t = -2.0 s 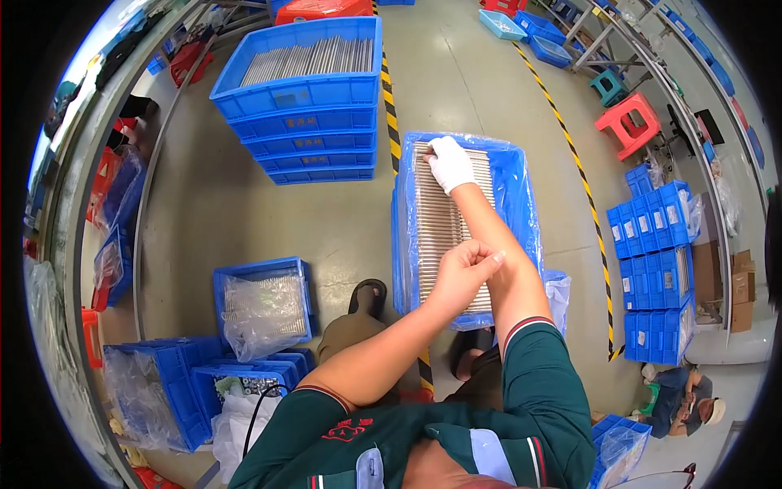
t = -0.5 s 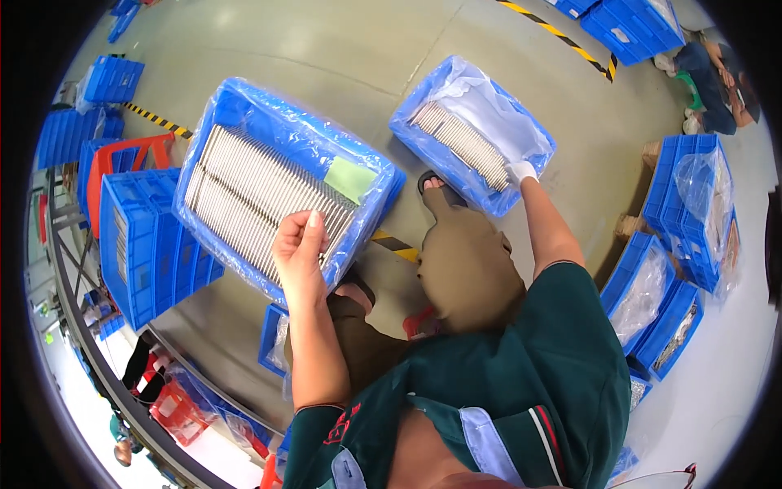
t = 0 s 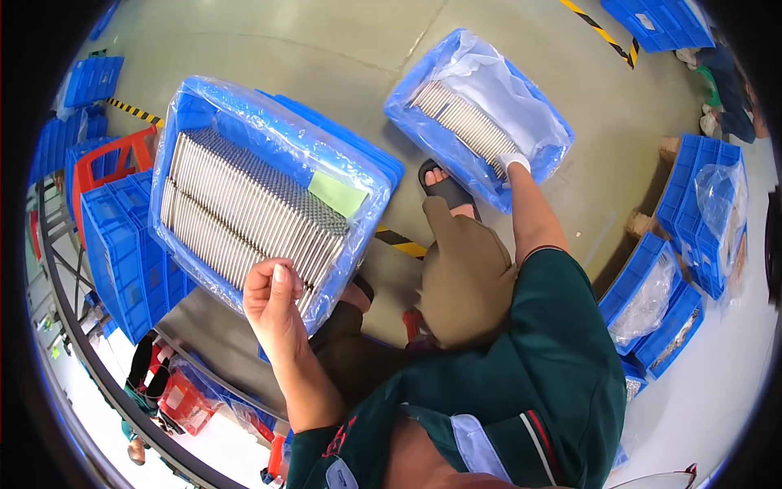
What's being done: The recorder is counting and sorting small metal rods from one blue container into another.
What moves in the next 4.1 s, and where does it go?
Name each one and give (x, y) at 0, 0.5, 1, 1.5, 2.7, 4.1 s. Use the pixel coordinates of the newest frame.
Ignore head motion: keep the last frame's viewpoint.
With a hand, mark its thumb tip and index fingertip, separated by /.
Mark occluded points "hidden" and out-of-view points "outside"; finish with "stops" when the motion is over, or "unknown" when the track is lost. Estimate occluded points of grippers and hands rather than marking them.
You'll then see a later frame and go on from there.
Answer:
bunch of metal rods: hidden hidden hidden hidden (412, 102) (245, 266)
left hand: (276, 268)/(286, 264) (279, 274)/(284, 270) (278, 277)/(284, 273) (276, 277)/(283, 272) (361, 270)/(356, 260) (233, 293)/(240, 286)
right hand: (497, 157)/(507, 162) (497, 152)/(505, 156) (503, 161)/(507, 163) (521, 150)/(522, 148) (401, 119)/(404, 125) (255, 277)/(259, 255)

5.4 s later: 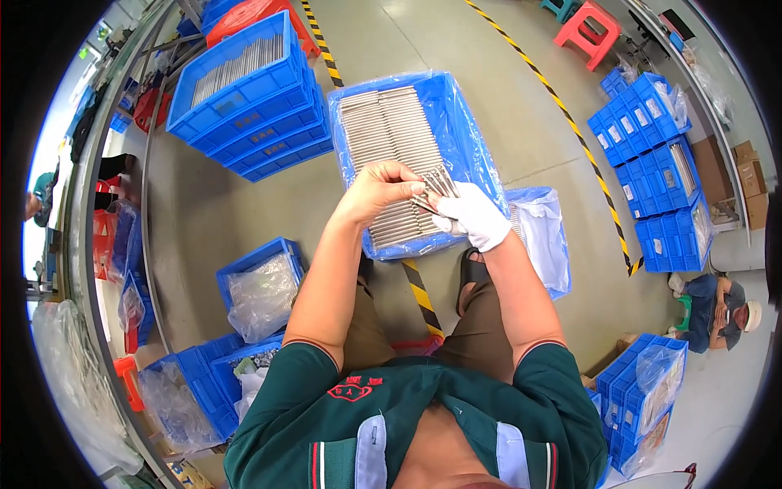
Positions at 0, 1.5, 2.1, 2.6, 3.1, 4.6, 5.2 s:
bunch of metal rods: (436, 191) (426, 196) (428, 194) (436, 195) (428, 207) (451, 168) (445, 197)
left hand: (419, 187)/(419, 184) (419, 182)/(419, 183) (413, 172)/(423, 172) (427, 181)/(430, 178) (419, 180)/(422, 181) (414, 169)/(431, 169) (434, 175)/(439, 187)
right hand: (434, 196)/(427, 197) (419, 198)/(425, 210) (427, 194)/(429, 207) (433, 188)/(434, 209) (429, 195)/(419, 224) (425, 168)/(425, 173) (457, 156)/(446, 163)

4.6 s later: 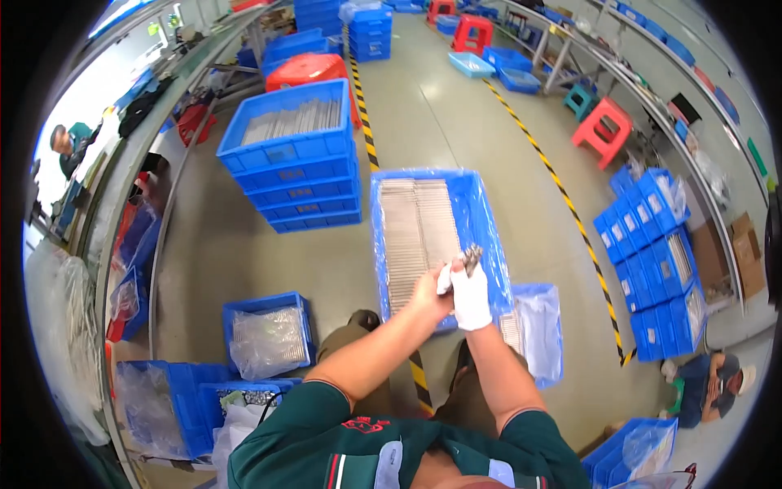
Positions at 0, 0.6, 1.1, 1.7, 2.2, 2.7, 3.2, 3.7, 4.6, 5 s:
bunch of metal rods: (470, 259) (462, 284) (438, 296) (477, 254) (475, 258) (470, 260) (466, 261) (462, 267) (456, 273) (455, 272)
left hand: (438, 256)/(452, 258) (455, 264)/(457, 275) (453, 258)/(444, 258) (436, 241)/(438, 254) (439, 246)/(441, 256) (442, 253)/(443, 260) (436, 251)/(438, 254) (441, 261)/(442, 263) stops
right hand: (451, 256)/(450, 261) (479, 250)/(469, 255) (435, 294)/(428, 300) (475, 256)/(463, 268) (469, 261)/(468, 267) (468, 264)/(471, 266) (465, 266)/(468, 268) (459, 272)/(464, 269) stops

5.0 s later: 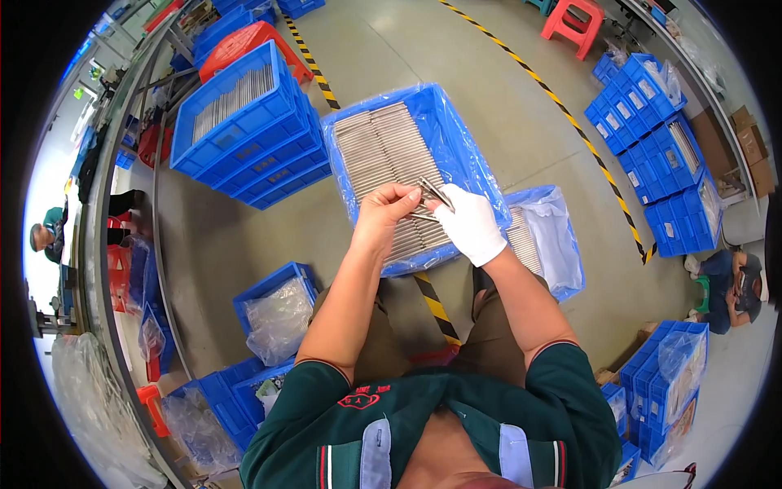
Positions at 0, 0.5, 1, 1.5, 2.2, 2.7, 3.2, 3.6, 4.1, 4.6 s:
bunch of metal rods: (430, 199) (429, 198) (432, 198) (431, 204) (428, 208) (425, 210) (429, 216) (425, 222) (426, 220) (454, 187)
left hand: (414, 191)/(417, 192) (408, 190)/(415, 189) (413, 192)/(418, 194) (406, 188)/(411, 189) (403, 188)/(405, 188) (411, 199)/(412, 196) (413, 200)/(413, 196) (414, 190)/(413, 187) (405, 189)/(405, 186) (360, 163)/(367, 164)
right hand: (434, 204)/(438, 196) (432, 201)/(436, 196) (432, 202)/(440, 200) (433, 206)/(430, 208) (431, 204)/(433, 220) (424, 209)/(427, 216) (427, 213)/(432, 225) (426, 218)/(436, 229) (429, 217)/(439, 229) (454, 193)/(452, 194)

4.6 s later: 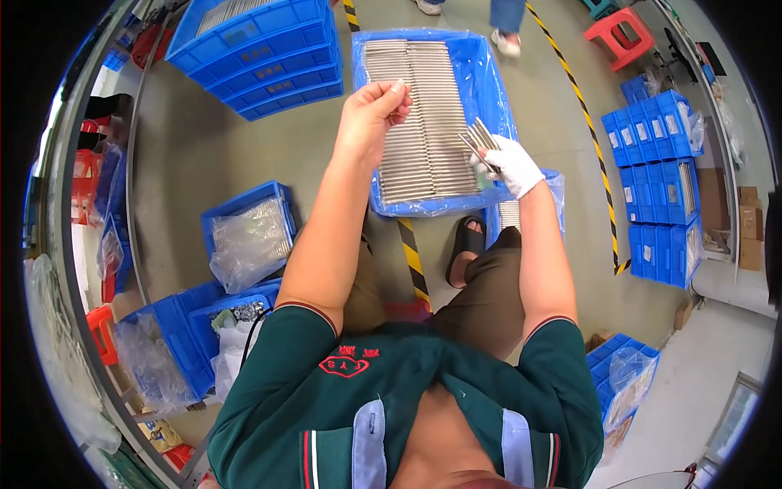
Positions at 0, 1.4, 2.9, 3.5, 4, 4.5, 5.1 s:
bunch of metal rods: (480, 142) (450, 176) (433, 170) (434, 169) (453, 173) hidden hidden
left hand: (401, 85)/(407, 89) (414, 95)/(419, 99) (410, 93)/(414, 99) stops
right hand: (481, 147)/(477, 148) (461, 182)/(469, 177) (436, 164)/(437, 166) (439, 164)/(438, 164) (463, 130)/(468, 126) (471, 124)/(454, 133) (481, 130)/(459, 143)

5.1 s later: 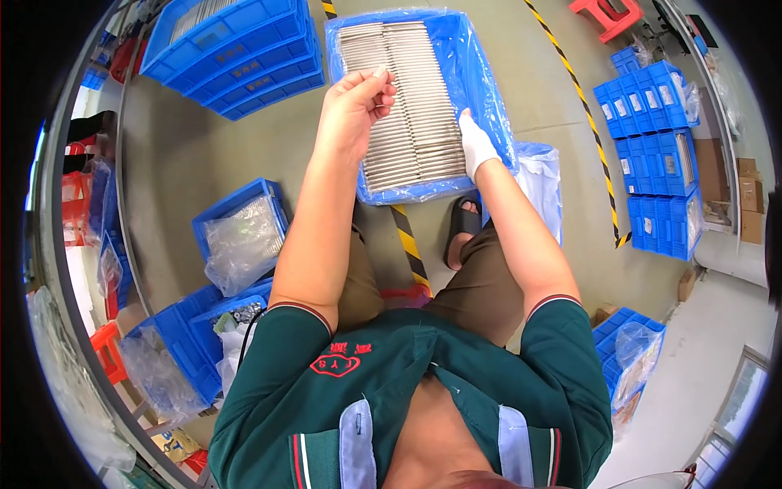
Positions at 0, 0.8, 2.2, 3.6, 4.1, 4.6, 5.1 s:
bunch of metal rods: hidden hidden hidden hidden (533, 219) (516, 103) (467, 106)
left hand: (383, 72)/(389, 77) (385, 72)/(392, 79) (407, 91)/(410, 98) (415, 117)/(417, 121) (400, 90)/(405, 94) (436, 90)/(440, 96) (442, 95)/(441, 102)
right hand: (467, 108)/(446, 123) (435, 140)/(435, 138) (550, 211)/(553, 209) (503, 229)/(499, 233) (537, 213)/(527, 219) (511, 107)/(510, 115) (461, 109)/(460, 110)

